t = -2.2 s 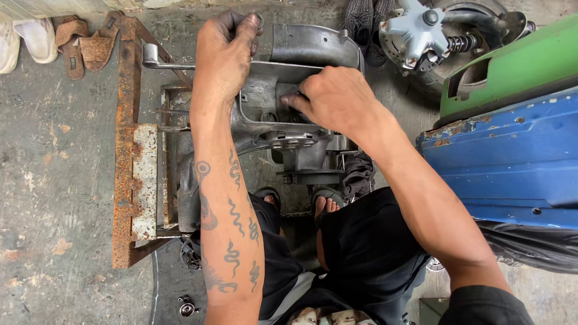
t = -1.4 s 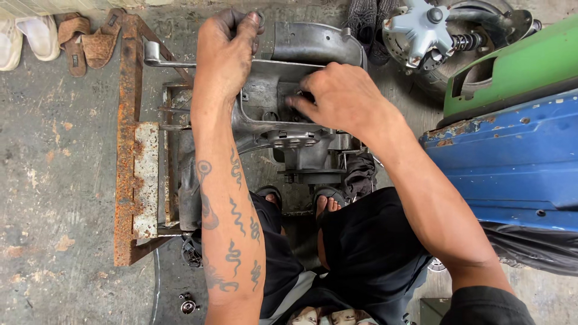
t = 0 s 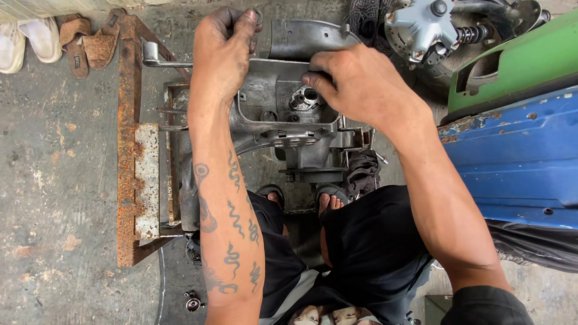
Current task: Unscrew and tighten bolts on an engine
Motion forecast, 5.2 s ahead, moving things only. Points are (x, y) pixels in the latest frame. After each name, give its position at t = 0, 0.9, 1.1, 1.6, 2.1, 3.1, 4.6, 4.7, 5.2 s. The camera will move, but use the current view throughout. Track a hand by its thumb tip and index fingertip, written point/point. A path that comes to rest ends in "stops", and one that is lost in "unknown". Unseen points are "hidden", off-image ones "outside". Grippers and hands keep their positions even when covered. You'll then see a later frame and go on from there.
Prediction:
left hand: (252, 11)/(260, 33) (248, 15)/(253, 37) (249, 14)/(253, 39) (247, 16)/(248, 39) (249, 17)/(254, 37) (249, 18)/(247, 38) (246, 18)/(247, 40) (247, 20)/(244, 43) (248, 20)/(250, 41)
right hand: (309, 79)/(326, 79) (291, 95)/(307, 96) (293, 105)/(311, 85) (311, 112)/(314, 101) (299, 105)/(313, 98) (289, 99)/(311, 100) (300, 113)/(305, 91) (285, 104)/(312, 90) (287, 107)/(313, 96)

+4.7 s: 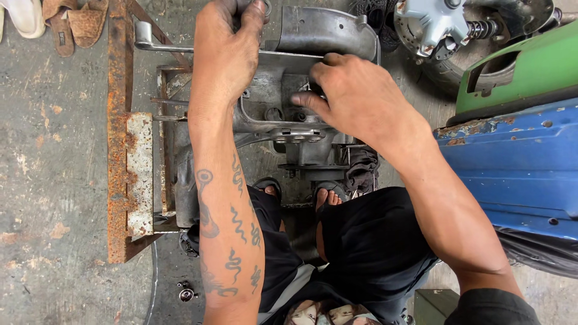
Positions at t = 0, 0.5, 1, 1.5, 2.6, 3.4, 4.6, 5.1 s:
small metal washers: (264, 6) (264, 6) (265, 5) (264, 5) (264, 4) (342, 41) (342, 52) (347, 58)
left hand: (258, 3)/(254, 30) (260, 4)/(261, 28) (260, 2)/(264, 26) (260, 2)/(264, 25) (259, 1)/(256, 29) (338, 38)/(331, 57) (342, 51)/(345, 60) (344, 57)/(346, 71)
right hand: (295, 99)/(324, 85) (297, 102)/(325, 91) (313, 102)/(320, 89) (301, 90)/(327, 94) (302, 96)/(327, 96) (345, 50)/(353, 12) (350, 55)/(342, 43) (356, 60)/(351, 53)

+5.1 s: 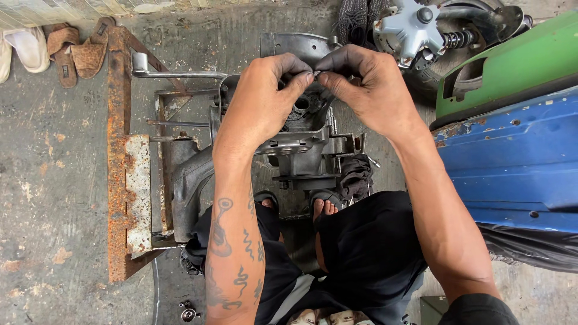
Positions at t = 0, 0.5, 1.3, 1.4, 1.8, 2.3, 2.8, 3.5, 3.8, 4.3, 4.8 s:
small metal washers: (313, 75) (318, 78) (264, 52) (210, 32) (206, 35) (208, 35) (212, 34) (235, 38) (234, 33) (259, 49) (259, 47)
left hand: (310, 75)/(315, 86) (316, 80)/(314, 82) (264, 56)/(267, 54) (207, 33)/(209, 36) (210, 41)/(204, 51) (210, 40)/(206, 48) (212, 41)/(213, 45) (234, 41)/(237, 50) (234, 40)/(236, 43) (255, 54)/(254, 63) (257, 51)/(257, 58)
right hand: (323, 76)/(319, 71) (327, 82)/(325, 76) (295, 86)/(299, 79) (279, 101)/(301, 95) (282, 114)/(309, 112) (286, 116)/(298, 103) (297, 119)/(295, 102) (284, 115)/(302, 105) (283, 120)/(288, 97) (281, 115)/(302, 111) (283, 114)/(302, 104)

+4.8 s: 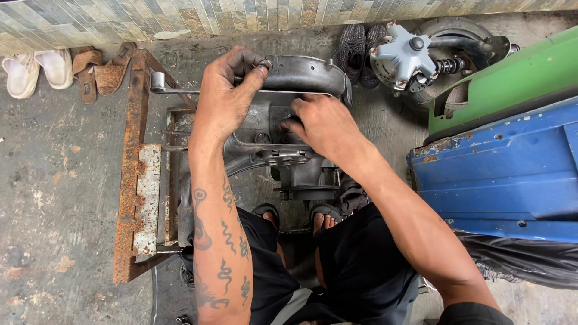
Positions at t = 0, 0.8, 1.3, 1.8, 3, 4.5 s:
right hand: (285, 125)/(303, 116) (283, 125)/(306, 117) (283, 124)/(305, 116) (284, 125)/(301, 118) (278, 129)/(302, 120) (292, 127)/(289, 116)

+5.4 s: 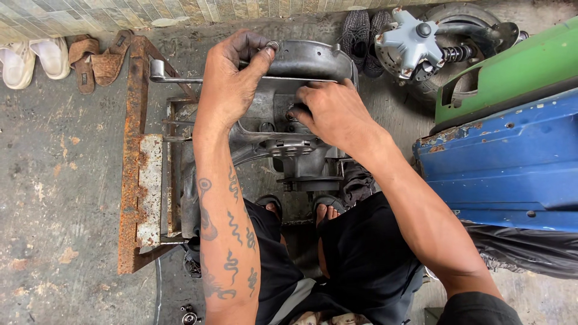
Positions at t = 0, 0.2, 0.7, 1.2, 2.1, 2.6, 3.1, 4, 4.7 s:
right hand: (294, 113)/(306, 106) (307, 119)/(294, 105) (297, 115)/(305, 106) (298, 109)/(300, 103) (296, 115)/(307, 110) (295, 118)/(307, 110) (295, 122)/(309, 110) (350, 154)/(344, 147) (351, 149)/(336, 163)

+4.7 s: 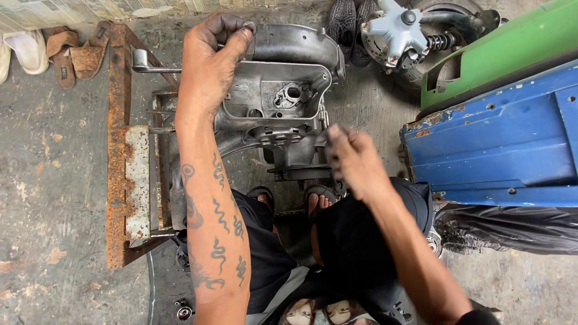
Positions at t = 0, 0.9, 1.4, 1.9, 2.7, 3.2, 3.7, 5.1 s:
grey metal carburetor box: (274, 92) (277, 71) (342, 94) (297, 124) (302, 187) (269, 197) stops
small metal washers: (248, 28) (229, 21) (216, 16) (263, 42) (295, 158) (242, 167) (260, 171) (260, 138)
left hand: (247, 33)/(250, 37) outside/(191, 13) (215, 19)/(213, 21) (264, 43)/(265, 41) (292, 162)/(301, 164) (240, 172)/(250, 165) (258, 174)/(268, 167) (258, 145)/(268, 139)
right hand: (333, 129)/(319, 144) (321, 84)/(331, 99) (395, 131)/(388, 139) (334, 154)/(334, 169) (317, 174)/(335, 182) (327, 148)/(323, 164) (331, 127)/(320, 127) (306, 82)/(308, 81)

